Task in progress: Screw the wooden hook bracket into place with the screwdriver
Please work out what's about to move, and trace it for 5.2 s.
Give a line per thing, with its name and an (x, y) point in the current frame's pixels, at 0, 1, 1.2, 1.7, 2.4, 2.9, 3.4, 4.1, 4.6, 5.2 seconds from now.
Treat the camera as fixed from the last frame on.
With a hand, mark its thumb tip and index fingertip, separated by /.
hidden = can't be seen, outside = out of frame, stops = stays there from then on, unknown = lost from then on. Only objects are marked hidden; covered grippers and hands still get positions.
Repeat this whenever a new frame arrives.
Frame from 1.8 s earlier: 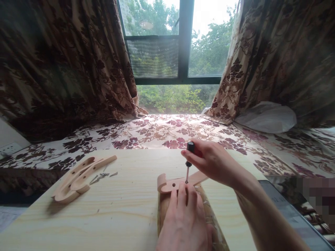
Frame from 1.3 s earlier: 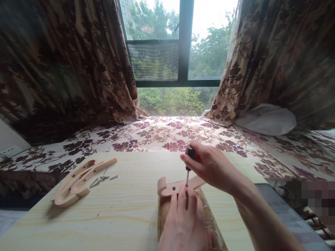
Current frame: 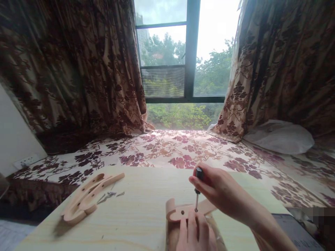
left hand: (201, 225)/(203, 220) (203, 232)/(205, 224) (201, 233)/(205, 222) outside/(206, 220) outside/(208, 221) outside/(209, 220) outside/(210, 222) outside/(208, 221) outside/(208, 221) outside/(209, 221)

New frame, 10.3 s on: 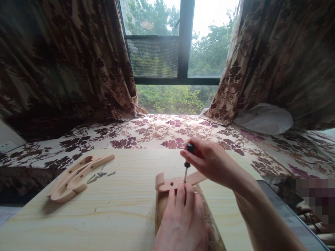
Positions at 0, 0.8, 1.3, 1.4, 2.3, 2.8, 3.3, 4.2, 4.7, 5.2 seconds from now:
left hand: (205, 218)/(197, 193) (206, 219)/(197, 193) (207, 220)/(198, 193) (207, 220)/(198, 194) (207, 219)/(197, 193) (207, 219)/(196, 192) (207, 218)/(198, 193) (209, 228)/(199, 198) (211, 226)/(200, 196) (211, 226)/(201, 197)
right hand: (183, 153)/(191, 157) (182, 155)/(190, 160) (182, 155)/(188, 160) (183, 152)/(190, 157) (183, 155)/(187, 159) (182, 155)/(187, 159) (191, 161)/(187, 162) (184, 161)/(185, 162) (185, 161)/(187, 164) (185, 160)/(189, 164)

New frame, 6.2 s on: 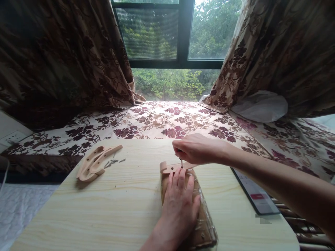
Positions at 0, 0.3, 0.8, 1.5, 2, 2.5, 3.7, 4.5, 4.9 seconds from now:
black and red handled screwdriver: (181, 155) (181, 158) (174, 169) (176, 169) stops
left hand: (198, 195)/(194, 176) (199, 198)/(194, 178) (199, 214)/(191, 187) (201, 213)/(190, 187) (191, 211)/(191, 188) (192, 210)/(191, 188) (199, 210)/(191, 187) stops
right hand: (180, 152)/(181, 154) (178, 154)/(181, 155) (172, 165)/(176, 167) (176, 166)/(181, 169) (178, 166)/(179, 168) (180, 164)/(181, 167) (181, 164)/(183, 169) (181, 165)/(181, 166) (178, 162)/(183, 167)

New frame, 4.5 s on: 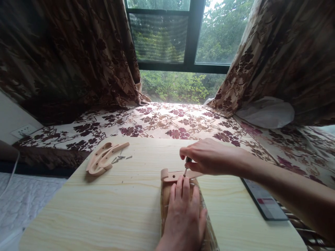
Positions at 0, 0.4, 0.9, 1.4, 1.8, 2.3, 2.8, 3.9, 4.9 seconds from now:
black and red handled screwdriver: (187, 164) (187, 164) (187, 165) (187, 165) (185, 165) (184, 165) (186, 171) (186, 166) (186, 166)
right hand: (190, 162)/(190, 163) (188, 159)/(192, 165) (188, 160)/(193, 164) (187, 161)/(191, 163) (184, 160)/(189, 163) (182, 157)/(186, 161) (183, 160)/(185, 164) (187, 160)/(189, 163) (186, 165)/(186, 165)

